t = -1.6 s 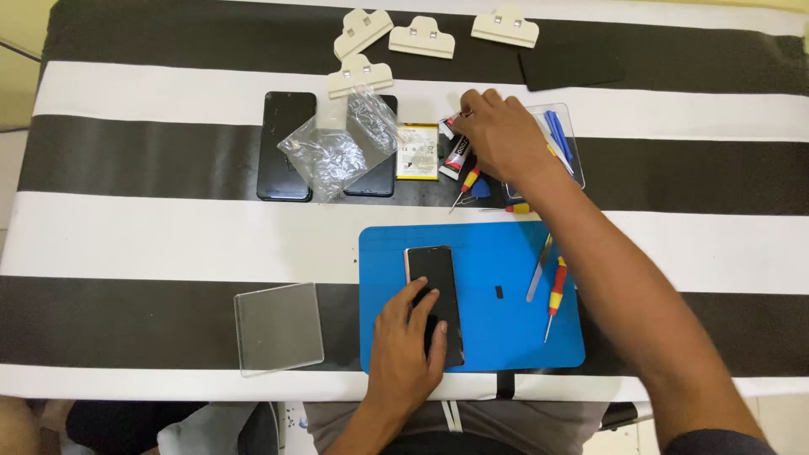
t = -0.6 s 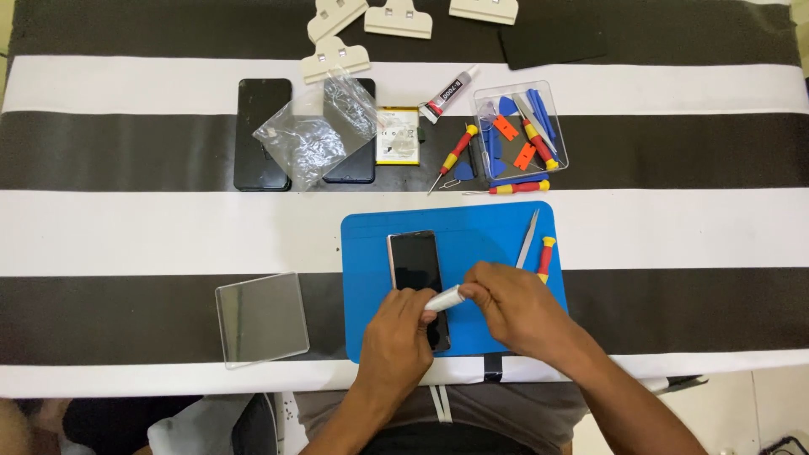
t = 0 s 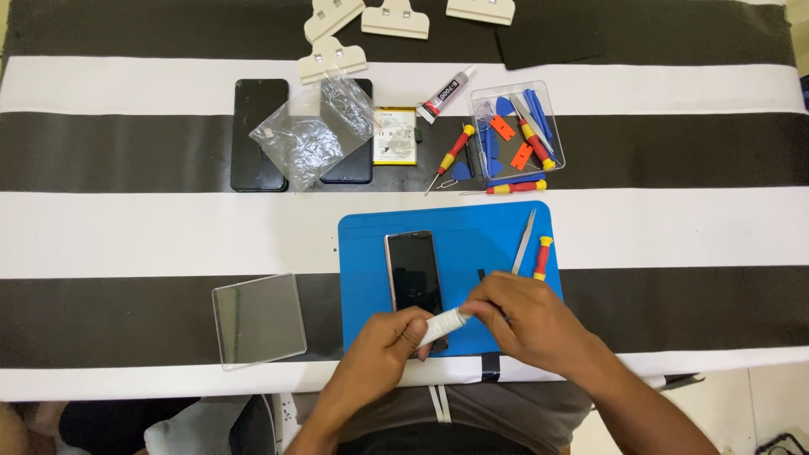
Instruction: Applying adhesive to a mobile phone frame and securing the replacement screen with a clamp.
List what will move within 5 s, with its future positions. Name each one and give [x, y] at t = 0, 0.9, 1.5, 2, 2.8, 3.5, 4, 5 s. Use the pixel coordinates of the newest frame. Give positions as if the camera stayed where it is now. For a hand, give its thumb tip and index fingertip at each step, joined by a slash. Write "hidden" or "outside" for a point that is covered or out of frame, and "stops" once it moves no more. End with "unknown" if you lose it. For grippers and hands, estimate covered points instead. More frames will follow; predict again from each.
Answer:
B-7000 glue tube: [441, 325] [426, 292] [528, 265] [489, 243] [486, 241] [437, 271] [503, 242] [479, 237]
black phone screen with copper backing: [416, 288] [416, 288] [415, 290] [397, 283] [374, 274] [420, 274] [366, 254] [361, 250]
left hand: [429, 318]/[430, 354] [430, 305]/[426, 273] [458, 352]/[438, 288] [400, 342]/[395, 306] [331, 335]/[344, 312] [382, 307]/[382, 277] [337, 297]/[307, 269] [341, 295]/[318, 269]
right hand: [467, 311]/[467, 310] [592, 238]/[615, 212] [536, 275]/[533, 257] [488, 249]/[491, 234] [490, 243]/[491, 233] [440, 279]/[447, 264] [516, 238]/[507, 232] [482, 235]/[483, 228]

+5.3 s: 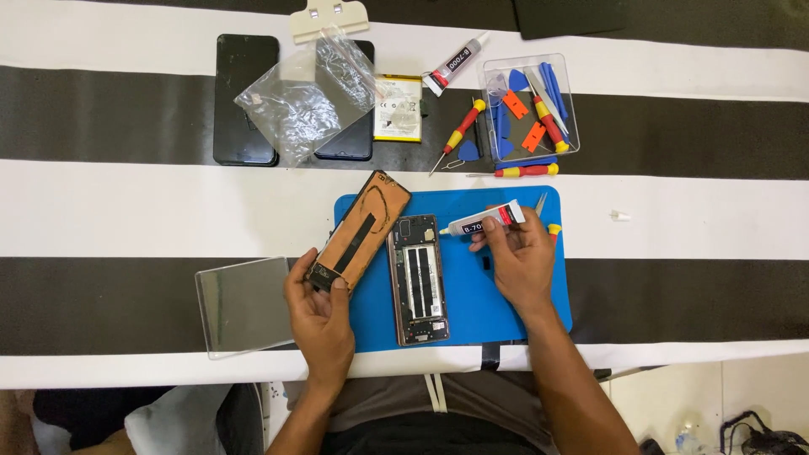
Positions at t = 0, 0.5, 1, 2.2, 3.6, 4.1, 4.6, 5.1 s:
B-7000 glue tube: [484, 222] [484, 224] [484, 227] [484, 237] [485, 251] [488, 261] [487, 269] [487, 274]
right hand: [488, 221]/[490, 211] [486, 225]/[489, 216] [486, 227]/[491, 217] [485, 237]/[488, 229] [488, 250]/[489, 241] [488, 259]/[490, 252] [486, 269]/[487, 260] [487, 274]/[488, 264]

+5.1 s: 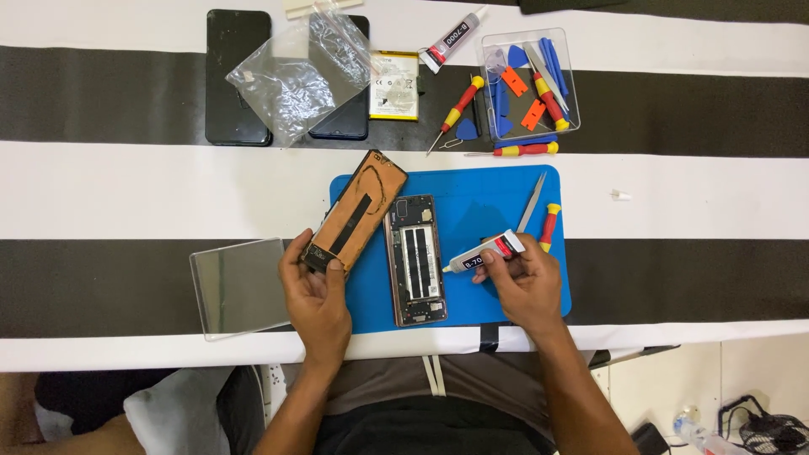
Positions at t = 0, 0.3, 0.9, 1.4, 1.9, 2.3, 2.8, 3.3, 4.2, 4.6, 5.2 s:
B-7000 glue tube: [485, 254] [486, 258] [488, 264] [488, 275] [488, 286] [489, 292] [489, 297] [450, 314] [455, 311] [464, 311] [477, 309]
right hand: [486, 254]/[486, 245] [488, 258]/[489, 247] [488, 266]/[488, 254] [489, 277]/[488, 264] [489, 286]/[488, 276] [488, 293]/[488, 283] [488, 298]/[487, 287] [447, 317]/[451, 305] [453, 313]/[457, 299] [464, 313]/[465, 302] [474, 309]/[476, 301]

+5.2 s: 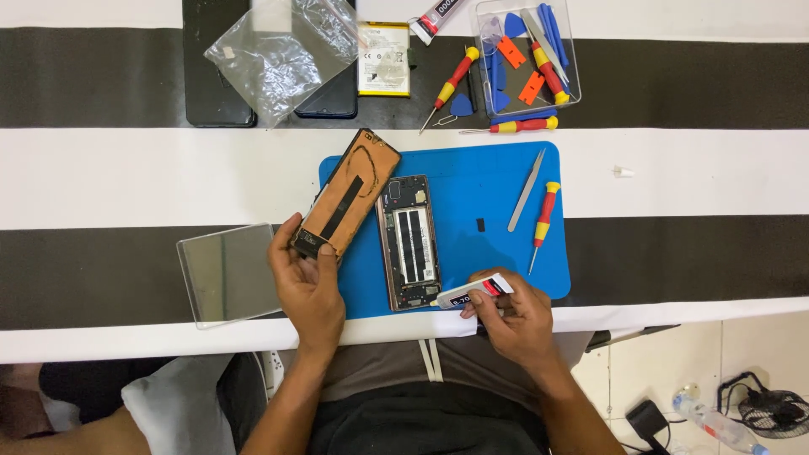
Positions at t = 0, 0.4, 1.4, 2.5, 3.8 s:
B-7000 glue tube: [474, 292] [481, 291] [440, 284] [434, 281] [434, 256]
right hand: [471, 292]/[474, 284] [477, 289]/[480, 281] [439, 285]/[439, 271] [433, 281]/[431, 272] [432, 256]/[432, 244]

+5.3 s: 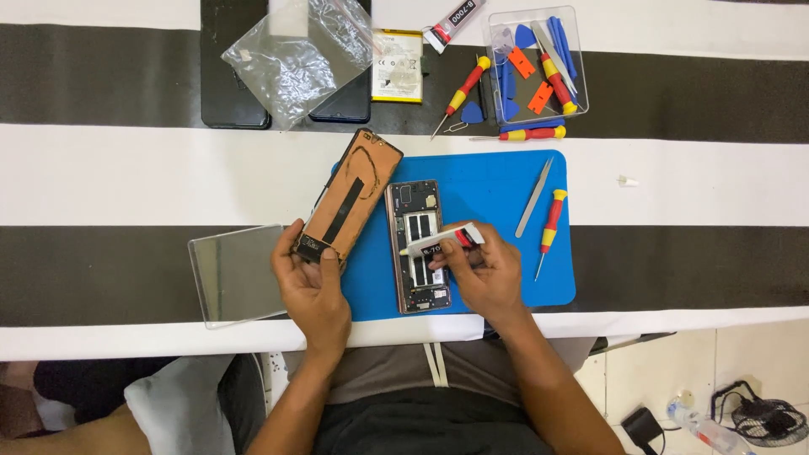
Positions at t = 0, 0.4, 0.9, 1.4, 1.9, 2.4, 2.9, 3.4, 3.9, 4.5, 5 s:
B-7000 glue tube: [444, 243] [443, 181] [433, 179] [433, 187] [436, 197] [435, 204] [436, 205] [435, 217] [439, 237] stops
right hand: [447, 242]/[447, 229] [447, 179]/[451, 168] [438, 177]/[443, 167] [436, 182]/[439, 177] [437, 194]/[441, 188] [437, 201]/[442, 193] [434, 202]/[437, 193] [437, 215]/[439, 206] [439, 234]/[440, 225] [441, 237]/[442, 228] [441, 241]/[443, 230]

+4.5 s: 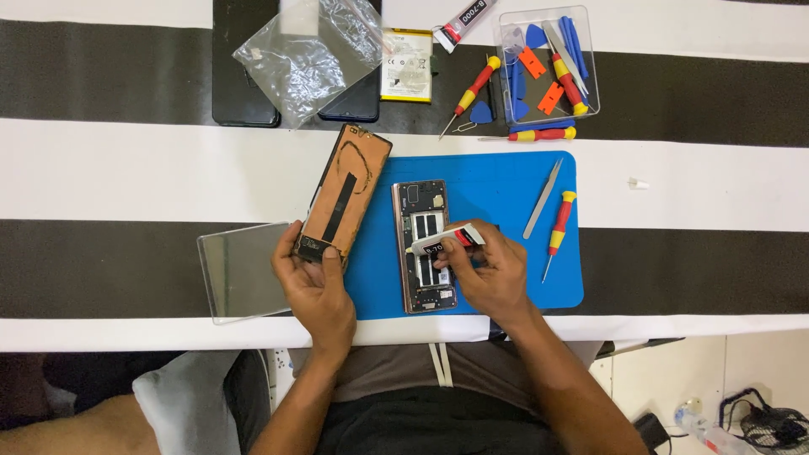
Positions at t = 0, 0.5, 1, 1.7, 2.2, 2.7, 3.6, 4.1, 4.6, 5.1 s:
B-7000 glue tube: [446, 241] [447, 243] [450, 251] [665, 169] stops
black phone screen with copper backing: [343, 195] [344, 196] [341, 197] [423, 238] [432, 245] stops
left hand: [327, 250]/[293, 227] [326, 249]/[292, 227] [327, 251]/[294, 229] [433, 332]/[448, 316] [454, 333]/[470, 313] [437, 330]/[455, 314] [437, 326]/[453, 317] [415, 282]/[392, 241] [418, 278]/[411, 239] [420, 287]/[393, 247]
right hand: [447, 237]/[448, 229] [447, 241]/[449, 231] [446, 248]/[448, 238] [652, 210]/[655, 202] [448, 205]/[436, 177] [446, 209]/[438, 182] [436, 213]/[439, 181] [425, 215]/[419, 178] [424, 215]/[418, 179] [422, 214]/[429, 187]

